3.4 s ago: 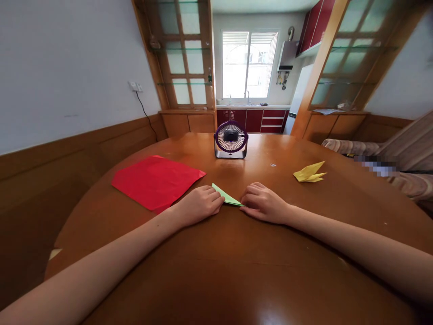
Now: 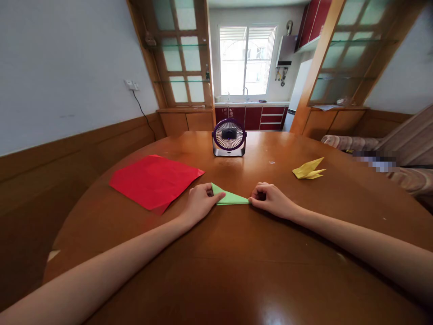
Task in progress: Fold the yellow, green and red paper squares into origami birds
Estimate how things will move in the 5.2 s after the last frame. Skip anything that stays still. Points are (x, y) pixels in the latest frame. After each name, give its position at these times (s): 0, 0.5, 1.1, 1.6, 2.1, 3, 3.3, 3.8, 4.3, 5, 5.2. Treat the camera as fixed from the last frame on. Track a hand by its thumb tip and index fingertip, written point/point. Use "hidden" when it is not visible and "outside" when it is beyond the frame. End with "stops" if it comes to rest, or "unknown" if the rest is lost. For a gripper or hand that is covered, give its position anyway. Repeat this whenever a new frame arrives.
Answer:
green origami paper: (228, 198) (240, 200) (242, 201) (243, 201) (234, 194) (245, 204) (240, 205) (237, 205) stops
left hand: (226, 193)/(219, 197) (233, 199)/(242, 199) (238, 202)/(245, 203) (239, 202)/(245, 203) (231, 200)/(241, 202) (229, 207)/(236, 210) (228, 208)/(238, 212) (224, 206)/(230, 209) (225, 208)/(228, 212) (231, 203)/(223, 203) (231, 204)/(224, 203)
right hand: (250, 200)/(255, 203) (249, 199)/(254, 203) (260, 203)/(252, 205) (262, 207)/(254, 210) (259, 217)/(250, 219) (251, 210)/(240, 201) (252, 213)/(236, 205) (255, 213)/(239, 208) (256, 212)/(238, 211) stops

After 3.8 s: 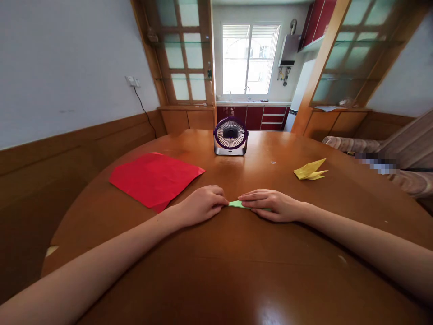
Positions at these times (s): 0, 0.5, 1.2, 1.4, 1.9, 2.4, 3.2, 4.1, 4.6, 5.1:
green origami paper: (238, 204) (237, 204) (236, 204) (236, 204) (236, 205) (241, 204) (245, 203) stops
left hand: (224, 205)/(230, 208) (226, 207)/(229, 211) (232, 202)/(224, 201) (232, 203)/(224, 202) (230, 204)/(224, 203) (227, 206)/(238, 211) (235, 204)/(239, 203) (235, 207)/(234, 208) (236, 207)/(235, 207) (234, 208)/(239, 208)
right hand: (256, 213)/(239, 207) (257, 212)/(239, 210) (257, 213)/(239, 211) (257, 213)/(239, 211) (257, 212)/(240, 211) (256, 213)/(242, 210) (256, 211)/(246, 206) (261, 214)/(250, 213) (271, 216)/(255, 213) (271, 216)/(256, 213)

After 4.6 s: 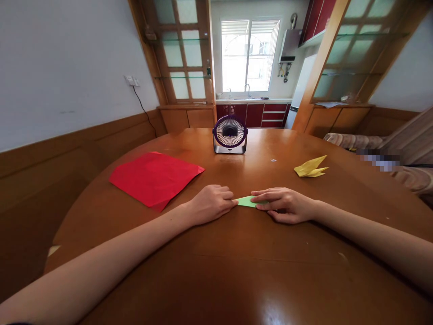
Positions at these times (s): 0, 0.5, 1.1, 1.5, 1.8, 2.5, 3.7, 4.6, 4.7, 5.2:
green origami paper: (247, 201) (247, 201) (248, 202) (249, 202) (249, 202) (251, 204) (248, 202) (254, 202) (256, 200) (249, 192)
left hand: (236, 206)/(234, 206) (234, 206)/(239, 207) (228, 210)/(234, 208) (240, 212)/(240, 199) (241, 211)/(239, 202) (243, 210)/(247, 202) (226, 207)/(234, 204) (237, 202)/(228, 203) (235, 201)/(228, 202) (233, 193)/(231, 197)
right hand: (271, 214)/(255, 211) (271, 214)/(255, 212) (271, 214)/(255, 212) (271, 214)/(255, 213) (270, 214)/(255, 213) (268, 214)/(258, 215) (269, 212)/(260, 213) (268, 202)/(265, 198) (267, 200)/(263, 191) (260, 190)/(258, 187)

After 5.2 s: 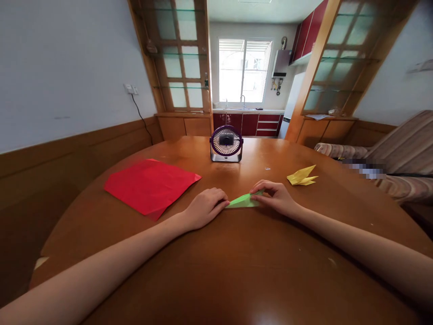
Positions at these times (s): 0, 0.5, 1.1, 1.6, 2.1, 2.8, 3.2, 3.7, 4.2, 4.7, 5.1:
green origami paper: (244, 200) (242, 200) (232, 202) (232, 202) (235, 202) (237, 202) (238, 200) (239, 206) (240, 214) (241, 213) (245, 208)
left hand: (229, 202)/(227, 206) (227, 200)/(228, 204) (226, 204)/(232, 205) (225, 215)/(232, 210) (217, 212)/(225, 211) (214, 205)/(216, 211) (222, 205)/(227, 203) (219, 209)/(220, 210) (224, 207)/(225, 207) (227, 207)/(226, 211) (227, 201)/(229, 202)
right hand: (254, 199)/(253, 196) (247, 193)/(248, 191) (244, 205)/(231, 206) (244, 213)/(232, 209) (251, 213)/(240, 212) (250, 208)/(251, 216) (253, 200)/(245, 195) (255, 198)/(245, 197) (242, 213)/(239, 209) (238, 206)/(242, 213) (245, 201)/(242, 202)

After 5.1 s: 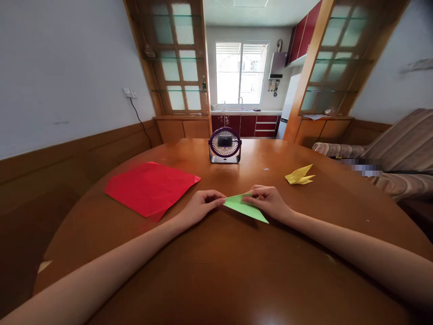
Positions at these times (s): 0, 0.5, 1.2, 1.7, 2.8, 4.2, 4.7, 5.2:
green origami paper: (244, 207) (237, 206) (258, 192) (276, 182) (284, 183) stops
red paper square: (152, 188) (152, 188) (152, 188) (152, 188) (152, 188) (199, 211) (203, 213) (203, 212)
left hand: (226, 201)/(228, 202) (223, 197)/(222, 194) (222, 192)/(221, 188) (224, 196)/(226, 195) (195, 173)/(198, 171) (217, 190)/(217, 183) (213, 190)/(203, 180) (194, 186)/(180, 177)
right hand: (243, 200)/(241, 201) (243, 206)/(249, 211) (262, 194)/(270, 201) (279, 184)/(284, 190) (268, 170)/(278, 182) (229, 196)/(238, 196) (225, 206)/(230, 186) (225, 206)/(231, 186)

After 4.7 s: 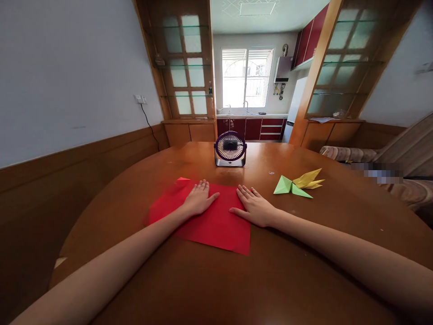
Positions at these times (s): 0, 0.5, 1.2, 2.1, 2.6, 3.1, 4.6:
red paper square: (208, 216) (209, 215) (212, 209) (217, 207) (217, 204) (215, 202) (231, 190)
left hand: (218, 193)/(209, 183) (200, 189)/(186, 180) (185, 180)/(175, 165) (203, 189)/(202, 179) (216, 212)/(223, 196) (221, 222)/(227, 200) (217, 188)/(221, 190)
right hand: (230, 210)/(235, 190) (230, 210)/(236, 189) (236, 209)/(242, 188) (241, 208)/(245, 189) (253, 206)/(246, 196) (253, 208)/(245, 203) (255, 187)/(251, 181)

